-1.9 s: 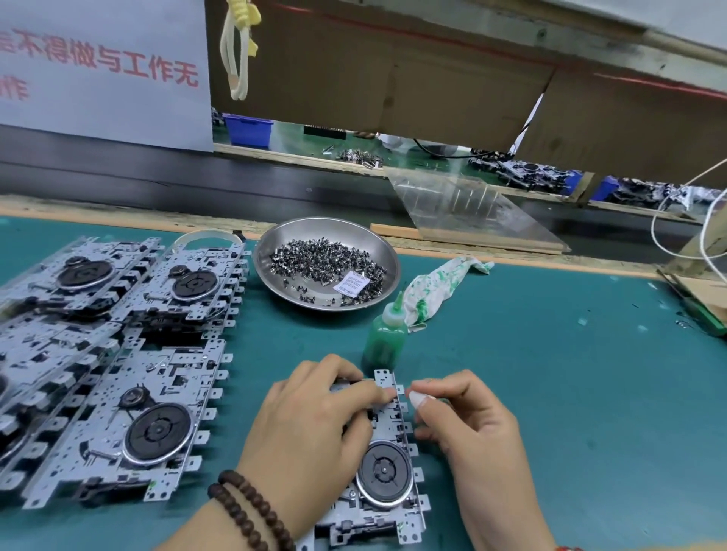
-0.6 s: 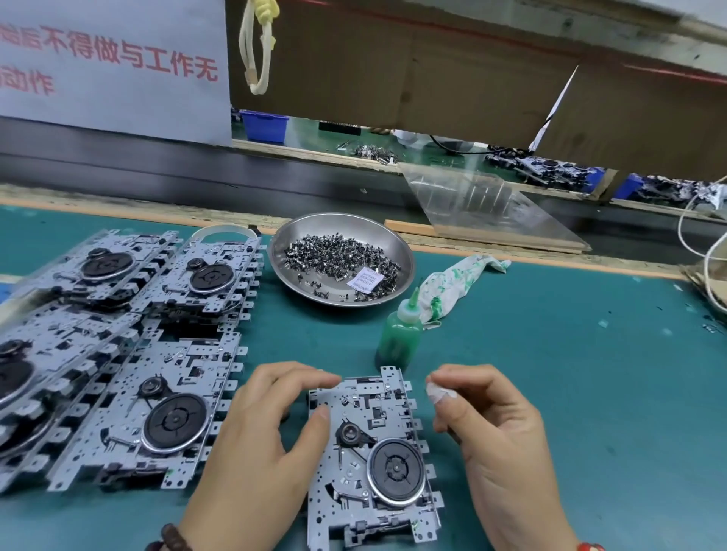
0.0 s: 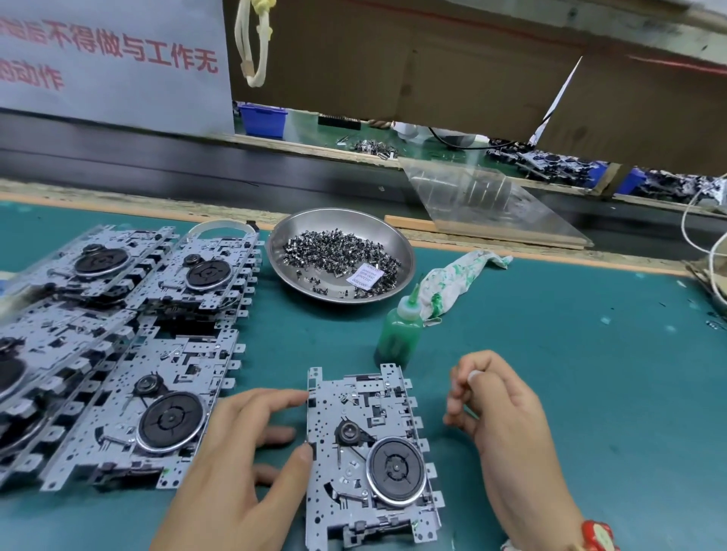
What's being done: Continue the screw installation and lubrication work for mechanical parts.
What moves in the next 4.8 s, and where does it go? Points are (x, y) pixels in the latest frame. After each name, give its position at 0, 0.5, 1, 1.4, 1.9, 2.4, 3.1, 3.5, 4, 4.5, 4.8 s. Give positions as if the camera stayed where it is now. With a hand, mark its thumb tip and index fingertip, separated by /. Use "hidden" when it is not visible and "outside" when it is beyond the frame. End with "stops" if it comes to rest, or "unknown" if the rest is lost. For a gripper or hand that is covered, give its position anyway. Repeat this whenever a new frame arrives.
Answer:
metal cassette mechanism with black flywheel: (370, 454) (372, 451) (376, 429) (380, 431) stops
green squeeze bottle: (400, 333) (410, 327) (493, 331) (523, 333) (509, 345) (504, 349) stops
left hand: (326, 464)/(324, 386) (335, 454)/(320, 369) (336, 419)/(329, 359) (352, 409)/(332, 352) (350, 417)/(330, 352) (346, 427)/(336, 354) (349, 431)/(334, 351) (342, 423)/(334, 354) (367, 431)/(336, 354) (348, 430)/(337, 352) (350, 434)/(335, 352)
right hand: (453, 375)/(454, 390) (384, 341)/(392, 323) (505, 331)/(498, 326) (533, 326)/(518, 312) (511, 330)/(500, 334) (498, 339)/(484, 338) (494, 340)/(486, 340) (491, 337)/(494, 338) stops

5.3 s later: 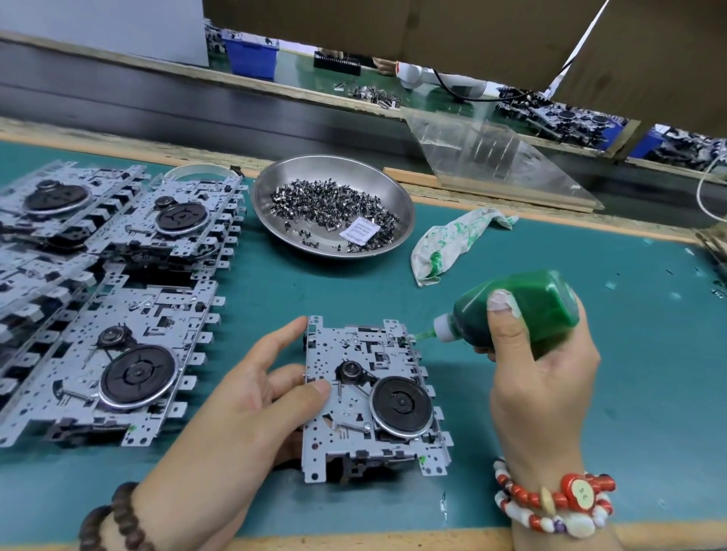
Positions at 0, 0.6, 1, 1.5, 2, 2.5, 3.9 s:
metal cassette mechanism with black flywheel: (371, 396) (373, 397) (373, 398) (363, 383) (357, 387) (356, 387) (366, 383)
green squeeze bottle: (510, 310) (513, 311) (512, 310) (488, 309) (444, 319) (441, 319) (510, 307)
left hand: (333, 392)/(325, 308) (344, 387)/(325, 310) (335, 390)/(324, 312) (337, 373)/(318, 292) (331, 374)/(314, 284) (333, 374)/(315, 285) (323, 381)/(322, 301)
right hand: (495, 296)/(497, 300) (499, 297)/(502, 299) (490, 293)/(505, 296) (488, 284)/(457, 301) (434, 294)/(422, 310) (423, 297)/(417, 304) (514, 289)/(497, 293)

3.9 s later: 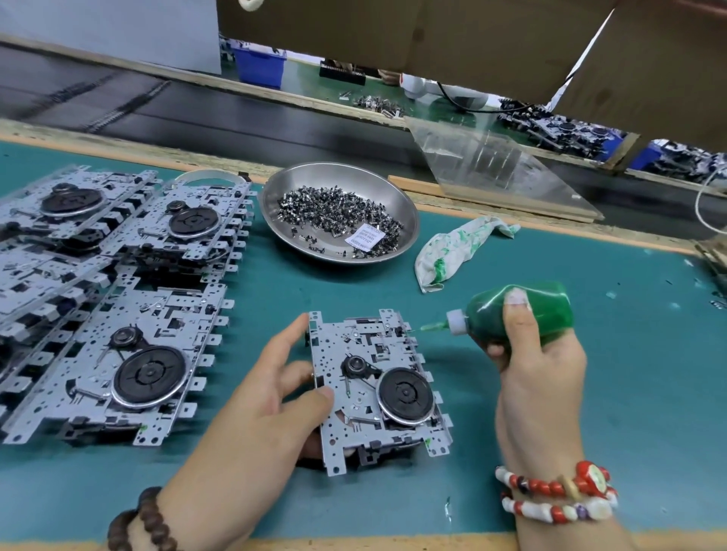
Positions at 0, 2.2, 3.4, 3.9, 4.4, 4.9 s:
metal cassette mechanism with black flywheel: (376, 386) (488, 181) (468, 127) stops
green squeeze bottle: (513, 315) (584, 164) (544, 279) (548, 286) (530, 275) (525, 274)
white rag with green stains: (457, 249) (457, 249) (461, 254) (466, 258) (453, 274) (454, 279)
left hand: (329, 385)/(329, 307) (468, 171)/(476, 166) (459, 283)/(443, 260) (455, 280)/(452, 283) (455, 295)/(474, 273) (455, 298)/(468, 263)
right hand: (518, 297)/(500, 301) (589, 148)/(575, 154) (542, 255)/(533, 264) (547, 264)/(534, 271) (528, 255)/(509, 262) (524, 255)/(505, 260)

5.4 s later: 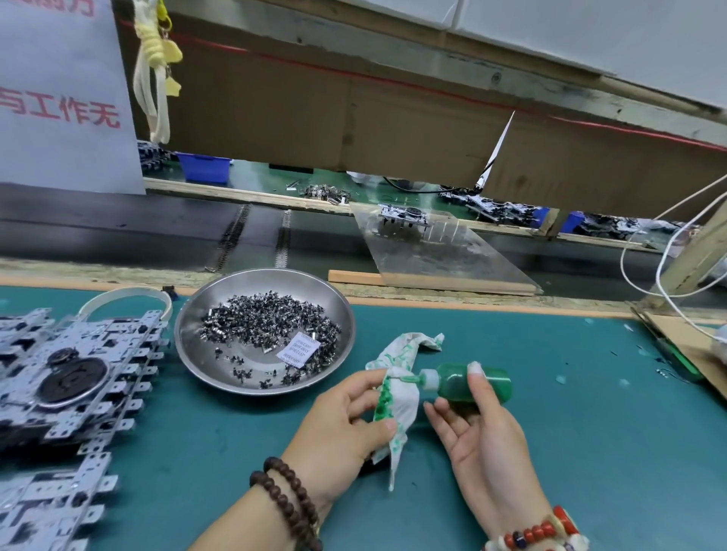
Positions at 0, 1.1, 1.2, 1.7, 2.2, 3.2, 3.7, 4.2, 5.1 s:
green squeeze bottle: (468, 383) (480, 388) (484, 388) (476, 386) (476, 384) (481, 388) (482, 387) (476, 388) (491, 387)
white rag with green stains: (399, 392) (394, 396) (394, 396) (397, 398) (400, 397) (402, 400) (400, 398) (401, 398) (434, 365)
left hand: (396, 427)/(407, 379) (401, 429)/(404, 394) (399, 427)/(405, 393) (402, 430)/(406, 384) (407, 432)/(408, 383) (412, 439)/(411, 401) (407, 434)/(403, 381) (409, 436)/(407, 380) (430, 398)/(422, 317)
right hand: (463, 363)/(449, 372) (472, 368)/(465, 374) (476, 367)/(469, 373) (471, 364)/(460, 371) (471, 365)/(461, 371) (471, 367)/(465, 373) (478, 364)/(465, 374) (470, 365)/(466, 370) (505, 360)/(493, 374)

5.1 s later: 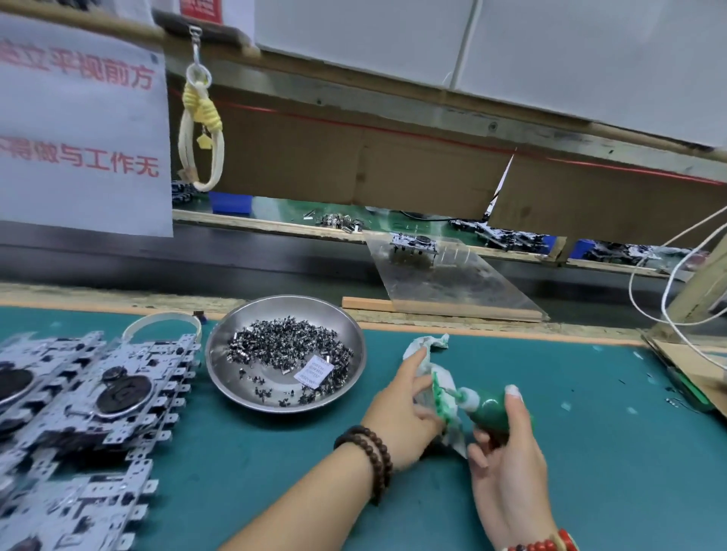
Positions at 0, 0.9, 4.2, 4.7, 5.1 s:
green squeeze bottle: (492, 411) (334, 408) (300, 466) stops
white rag with green stains: (438, 389) (423, 397) stops
metal cassette mechanism with black flywheel: (114, 394) (97, 393) (213, 445) (296, 496) (310, 532)
left hand: (435, 421)/(428, 344) (209, 372)/(171, 320) (219, 529)/(261, 341) outside/(317, 410) outside/(337, 432)
right hand: (505, 385)/(493, 399) (333, 413)/(346, 387) (277, 360)/(273, 367) (329, 427)/(321, 435) (345, 473)/(343, 474)

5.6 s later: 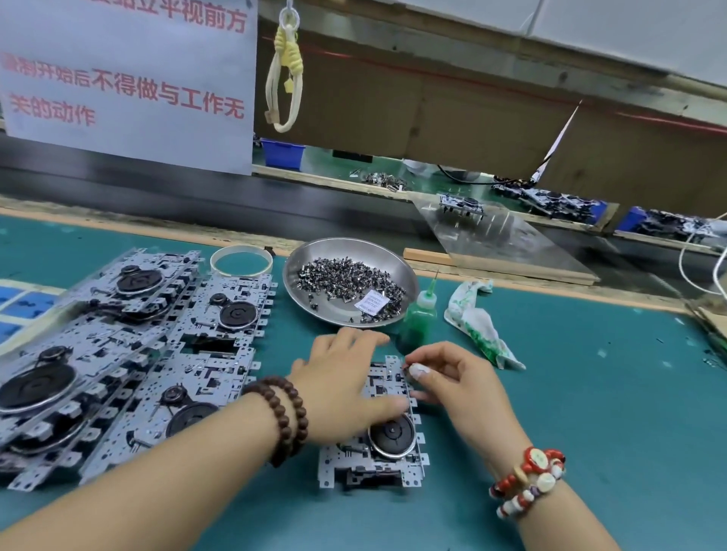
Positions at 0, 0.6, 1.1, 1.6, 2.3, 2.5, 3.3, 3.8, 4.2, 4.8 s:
green squeeze bottle: (418, 324) (418, 324) (418, 324) (418, 324) (418, 324) (418, 324) (464, 323) (504, 320) (495, 334) (478, 343)
metal cassette mechanism with black flywheel: (373, 424) (375, 426) (374, 426) (374, 425) (377, 428) (377, 427) (381, 427) (401, 419) (401, 424) (407, 423)
left hand: (409, 394)/(393, 328) (385, 351)/(393, 357) (390, 357)/(390, 370) (389, 357)/(389, 369) (385, 367)/(402, 369) (384, 366)/(403, 371) (345, 365)/(349, 351) (361, 369)/(374, 362) (358, 372)/(376, 368) (362, 371)/(377, 368)
right hand: (406, 368)/(404, 363) (392, 372)/(390, 373) (392, 369)/(392, 372) (395, 379)/(391, 372) (395, 375)/(398, 363) (398, 373)/(397, 362) (459, 325)/(450, 310) (513, 325)/(488, 322) (479, 341)/(499, 343) (486, 345)/(496, 345)

